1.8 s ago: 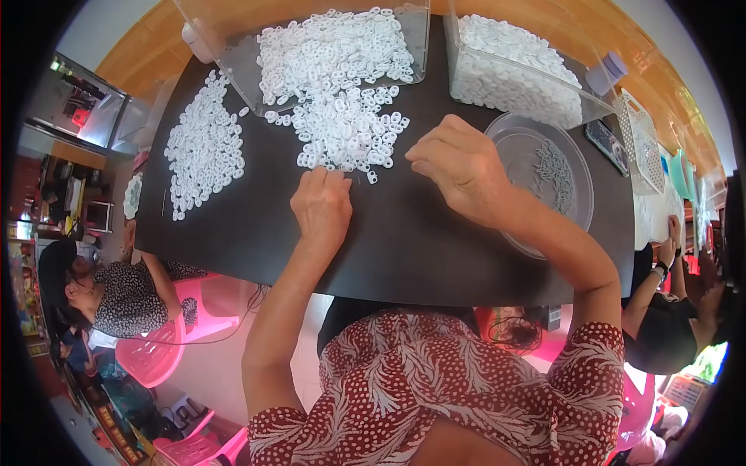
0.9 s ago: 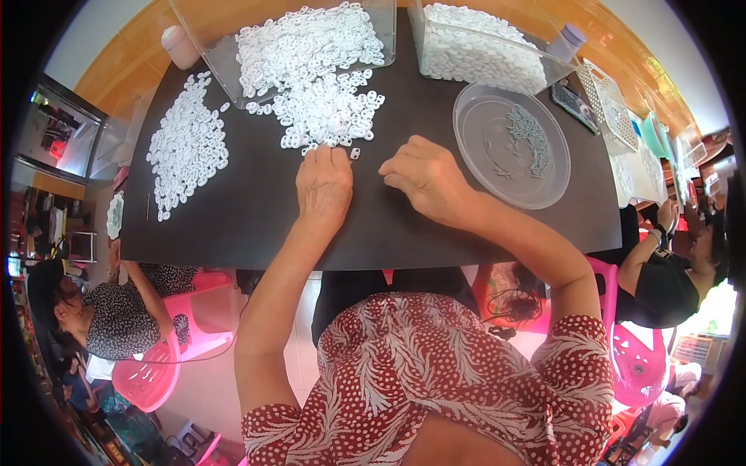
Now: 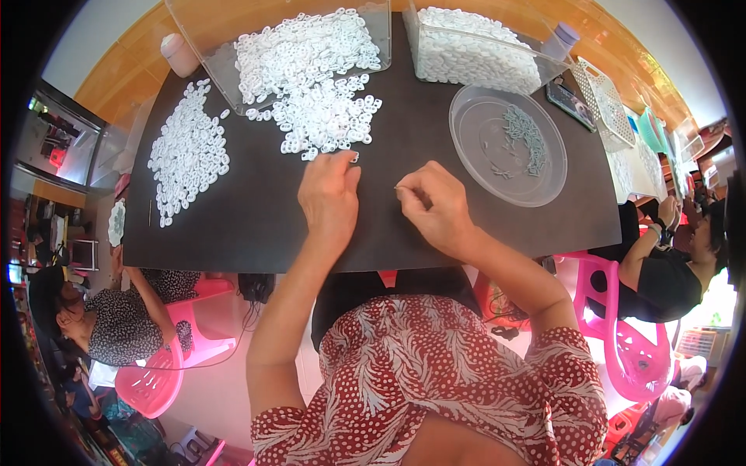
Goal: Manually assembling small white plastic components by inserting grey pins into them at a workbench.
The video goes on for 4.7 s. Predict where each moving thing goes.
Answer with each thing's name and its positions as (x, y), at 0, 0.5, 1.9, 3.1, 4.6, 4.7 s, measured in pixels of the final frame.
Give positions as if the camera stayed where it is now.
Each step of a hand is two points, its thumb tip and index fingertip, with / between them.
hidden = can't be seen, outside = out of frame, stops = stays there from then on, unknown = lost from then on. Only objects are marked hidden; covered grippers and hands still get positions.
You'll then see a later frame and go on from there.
white plastic inner clip: (354, 157) (358, 173) (343, 227) (338, 242) stops
small grey pin: (396, 188) (394, 183) (352, 223) (341, 241) stops
left hand: (355, 172)/(353, 161) (353, 173)/(354, 166) (341, 223)/(347, 219) (333, 243)/(334, 238) stops
right hand: (407, 191)/(410, 190) (402, 187)/(406, 185) (362, 226)/(362, 224) (350, 245)/(353, 243) (343, 240)/(346, 240) (344, 239)/(346, 239)

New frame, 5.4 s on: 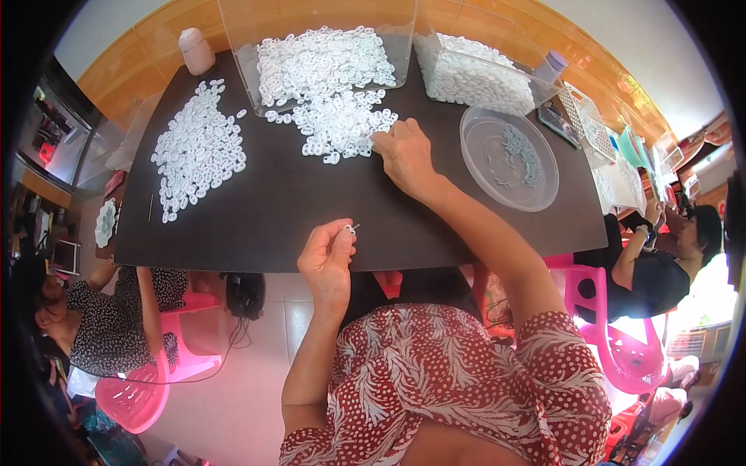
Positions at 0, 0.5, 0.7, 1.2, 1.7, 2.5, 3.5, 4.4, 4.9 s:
white plastic oval shell: hidden (381, 164) (379, 175) (369, 206) (370, 220) (365, 228) (361, 221) (356, 229) (356, 231)
right hand: (379, 147)/(377, 141) (388, 166)/(386, 159) (383, 176)/(384, 168) (375, 205)/(368, 198) (372, 208)/(368, 206) (371, 222)/(366, 216) (363, 213)/(358, 213) (361, 221)/(357, 221) (364, 224)/(360, 225)

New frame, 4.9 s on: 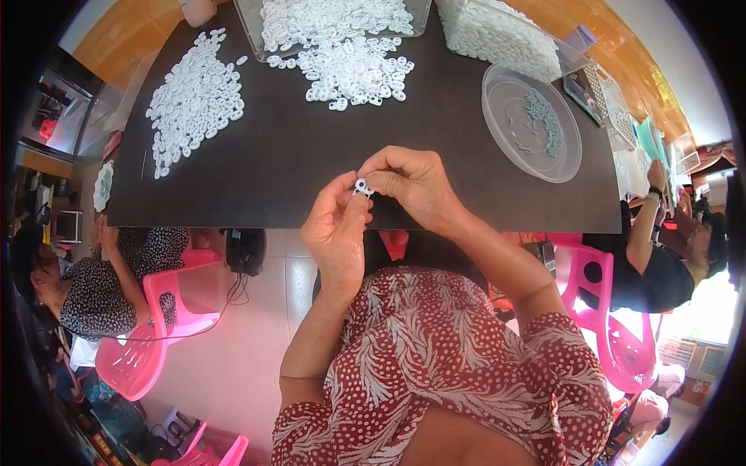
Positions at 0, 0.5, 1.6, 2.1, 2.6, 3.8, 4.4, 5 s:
white plastic inner clip: (362, 193) (369, 194) (386, 196) (390, 195) (389, 197) (376, 199) (372, 205) (368, 209)
white plastic oval shell: (362, 185) (365, 186) (387, 187) (390, 187) (387, 187) (375, 193) (370, 198) (367, 205)
left hand: (361, 194)/(355, 175) (362, 188)/(360, 173) (376, 194)/(376, 173) (383, 195)/(378, 175) (379, 196)/(375, 174) (364, 199)/(365, 181) (357, 205)/(362, 187) (354, 207)/(359, 194)
right hand: (371, 178)/(367, 179) (377, 180)/(372, 179) (392, 205)/(395, 182) (393, 205)/(398, 176) (391, 207)/(394, 180) (379, 207)/(382, 178) (373, 211)/(377, 185) (371, 211)/(373, 192)

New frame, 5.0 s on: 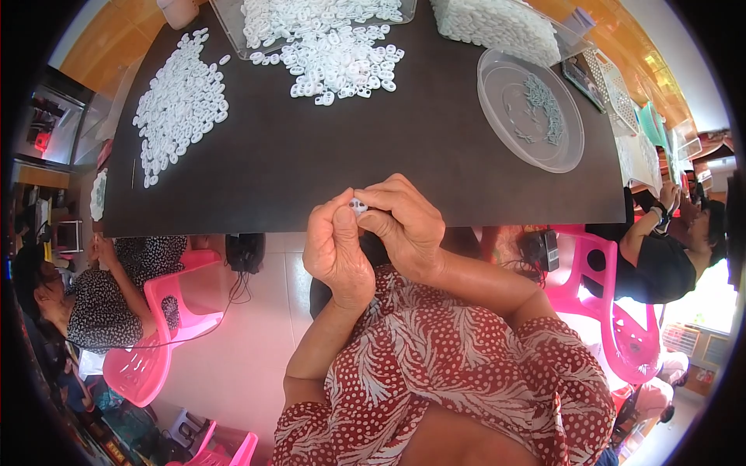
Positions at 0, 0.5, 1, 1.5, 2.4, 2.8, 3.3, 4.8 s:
left hand: (344, 208)/(349, 193) (340, 212)/(349, 195) (347, 219)/(349, 198) (349, 218)/(350, 203) (316, 137)/(315, 120) (319, 119)/(324, 104) (318, 117)/(314, 112) (356, 168)/(361, 152)
right hand: (362, 211)/(363, 191) (357, 215)/(363, 191) (356, 220)/(366, 198) (357, 223)/(366, 200) outside (463, 61)/(464, 55) (386, 111)/(384, 102) (371, 158)/(367, 164)

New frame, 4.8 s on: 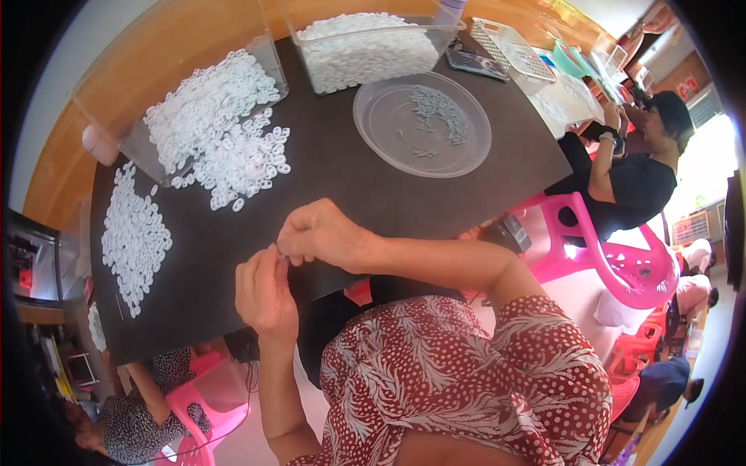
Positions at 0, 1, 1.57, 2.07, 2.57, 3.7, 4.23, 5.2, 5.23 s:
white plastic inner clip: (283, 256) (299, 256) (298, 259) (297, 260) (297, 261) (300, 249) (295, 262) (290, 266) (289, 267)
left hand: (278, 257)/(273, 244) (300, 258)/(296, 254) (299, 261)/(294, 257) (296, 262)/(292, 258) (295, 261)/(292, 259) (298, 249)/(297, 246) (292, 262)/(293, 254) (290, 270)/(288, 262) (289, 270)/(287, 262)
right hand: (284, 244)/(285, 249) (430, 148)/(429, 144) (425, 156)/(425, 150) (432, 156)/(434, 154) (439, 156)/(437, 151) (419, 160)/(417, 154) (310, 258)/(308, 250) (298, 264)/(296, 256) (298, 264)/(295, 256)

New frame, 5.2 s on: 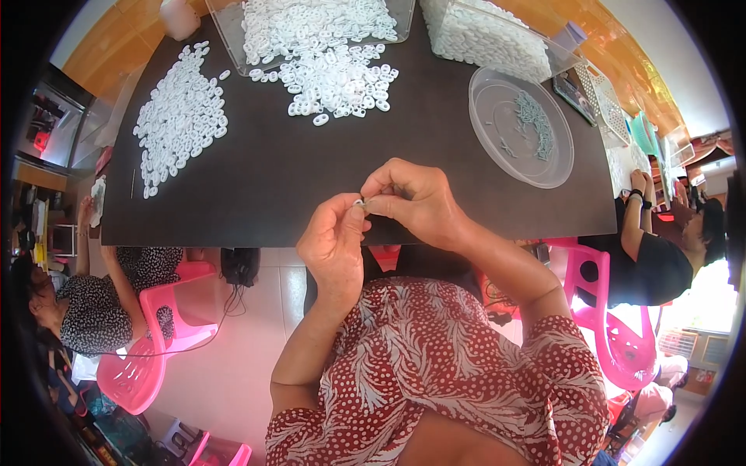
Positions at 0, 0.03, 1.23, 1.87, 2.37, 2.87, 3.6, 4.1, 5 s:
white plastic inner clip: (358, 203) (356, 203) (322, 185) (316, 187) (313, 188) (322, 193) (326, 196) (328, 198) (340, 202)
small grey pin: (364, 202) (362, 201) (329, 180) (325, 182) (320, 183) (327, 186) hidden hidden hidden
white plastic oval shell: (321, 119) (321, 119) (321, 119) (321, 151) (320, 155) (336, 170) (334, 182) (332, 186) (341, 193)
left hand: (356, 206)/(357, 197) (356, 206)/(357, 197) (321, 186)/(320, 179) (313, 189)/(312, 181) (311, 190)/(309, 181) (319, 193)/(316, 182) unknown
right hand: (370, 203)/(370, 194) (369, 203)/(370, 194) (342, 137)/(338, 127) (343, 144)/(326, 143) (332, 155)/(326, 150) (342, 169)/(335, 168) (342, 180)/(335, 173) (341, 186)/(337, 181) (351, 200)/(346, 187)

